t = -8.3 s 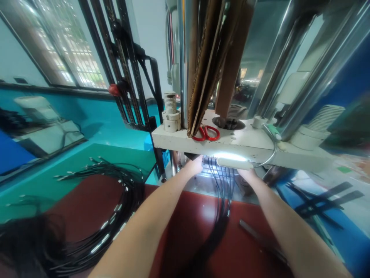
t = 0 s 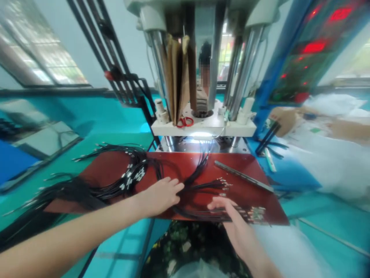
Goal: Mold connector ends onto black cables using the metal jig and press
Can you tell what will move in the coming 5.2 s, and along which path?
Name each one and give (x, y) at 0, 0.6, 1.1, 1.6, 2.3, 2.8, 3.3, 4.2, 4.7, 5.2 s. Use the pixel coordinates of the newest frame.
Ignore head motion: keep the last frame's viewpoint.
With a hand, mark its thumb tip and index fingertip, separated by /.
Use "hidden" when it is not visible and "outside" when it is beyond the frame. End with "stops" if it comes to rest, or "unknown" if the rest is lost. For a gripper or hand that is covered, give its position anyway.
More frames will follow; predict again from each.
black cable bundle with metal plugs: (176, 208) (185, 196) (185, 194) (182, 193) (187, 190) stops
long metal jig bar: (243, 176) (243, 176) (243, 176) (245, 181) (263, 179) (259, 178) (254, 178) (251, 177) (248, 179) (245, 178)
left hand: (174, 200)/(175, 203) (235, 209)/(228, 211) (241, 190)/(239, 196) (240, 190)/(237, 190) (246, 199)/(242, 200) (248, 199)/(248, 204) (248, 196)/(248, 207) (247, 192)/(241, 192) (247, 195)/(242, 198) (244, 194)/(240, 196)
right hand: (229, 200)/(218, 198) (257, 183)/(249, 169) (249, 178)/(242, 170) (260, 202)/(259, 203) (253, 189)/(254, 189) (249, 189)/(250, 187) (257, 187)/(247, 188) (254, 186)/(248, 180) (252, 187)/(246, 180) (248, 188)/(242, 179)

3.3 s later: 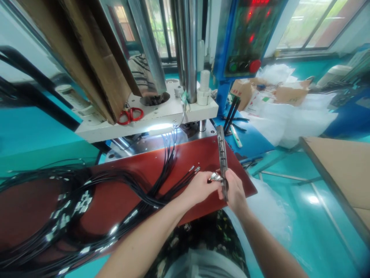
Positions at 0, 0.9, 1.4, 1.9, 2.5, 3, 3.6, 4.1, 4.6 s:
long metal jig bar: (223, 162) (219, 163) (217, 165) (214, 165) (214, 164) (214, 164) (207, 164) (211, 164) (212, 164)
left hand: (219, 183)/(221, 193) (217, 180)/(212, 181) (218, 181)/(214, 186) (215, 182)/(212, 185) (207, 167)/(205, 172) (211, 172)/(206, 176) (210, 175)/(206, 178) (213, 173)/(210, 174) (205, 164)/(202, 173)
right hand: (227, 170)/(218, 173) (224, 170)/(218, 164) (222, 172)/(216, 164) (218, 174)/(213, 165) (219, 172)/(214, 165) (218, 173)/(214, 165) (212, 174)/(209, 166) (216, 173)/(212, 165) (217, 173)/(213, 166)

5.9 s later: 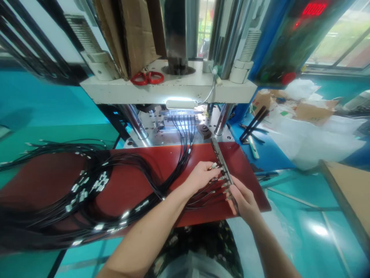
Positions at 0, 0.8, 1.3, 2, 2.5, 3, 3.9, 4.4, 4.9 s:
black cable bundle with connector ends: (179, 168) (179, 168) (179, 168) (179, 168) (179, 168) (179, 168) (183, 148) (178, 146) (199, 147)
black cable bundle with metal plugs: (160, 195) (161, 193) (163, 194) (164, 193) (165, 192) (164, 168) stops
long metal jig bar: (224, 171) (223, 171) (217, 171) (220, 174) (215, 175) (227, 171) hidden hidden hidden
long metal jig bar: (182, 115) (182, 115) (182, 115) (182, 115) (182, 115) (182, 115) (184, 115) (185, 115) (192, 119)
left hand: (222, 170)/(215, 177) (214, 164)/(209, 169) (212, 165)/(207, 170) (210, 162)/(206, 168) (208, 162)/(203, 168) (198, 149)/(197, 143) (188, 135)/(190, 133) (185, 131)/(188, 128) (202, 138)/(206, 136)
right hand: (230, 185)/(224, 175) (230, 185)/(224, 175) (225, 185)/(220, 175) (229, 187)/(222, 176) (225, 189)/(218, 178) (235, 185)/(235, 183) unknown

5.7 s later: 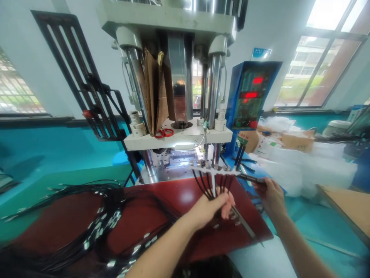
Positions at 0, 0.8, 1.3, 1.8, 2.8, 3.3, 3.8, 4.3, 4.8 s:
black cable bundle with connector ends: (215, 201) (213, 196) (232, 206) (174, 173) (56, 163) (108, 190) (99, 190) stops
black cable bundle with metal plugs: (168, 212) (168, 212) (168, 212) (168, 212) (168, 212) (168, 212) (185, 215) (186, 219) (161, 184)
long metal jig bar: (243, 222) (243, 222) (243, 222) (243, 222) hidden hidden (229, 198) (212, 177) (199, 164)
long metal jig bar: (237, 175) (229, 191) stops
white plastic molding runner: (213, 173) (207, 160) (256, 170) hidden hidden hidden hidden hidden hidden
left hand: (229, 193)/(234, 205) (223, 183)/(226, 192) (248, 202)/(244, 217) (173, 155)/(178, 164) outside (110, 179)/(107, 176) (171, 210)/(171, 205) (182, 218)/(175, 214) (166, 171)/(161, 173)
right hand: (264, 177)/(263, 179) (249, 191)/(247, 182) (272, 170)/(271, 172) (243, 218)/(240, 205) unknown

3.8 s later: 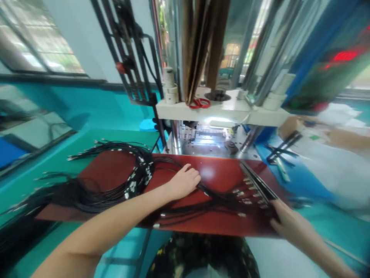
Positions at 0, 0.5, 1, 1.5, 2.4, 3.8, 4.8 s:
black cable bundle with metal plugs: (199, 187) (210, 192) (180, 134) (184, 128) (194, 137) (197, 146) (189, 144)
long metal jig bar: (258, 189) (245, 164) (229, 147) (218, 135) (213, 137) (216, 139) (206, 134)
left hand: (198, 185)/(197, 181) (211, 198)/(204, 191) (195, 147)/(189, 148) (198, 144)/(192, 146) (201, 140)/(206, 136) (221, 139)/(220, 134) (209, 137)/(208, 133)
right hand: (278, 220)/(271, 212) (265, 170)/(261, 170) unknown

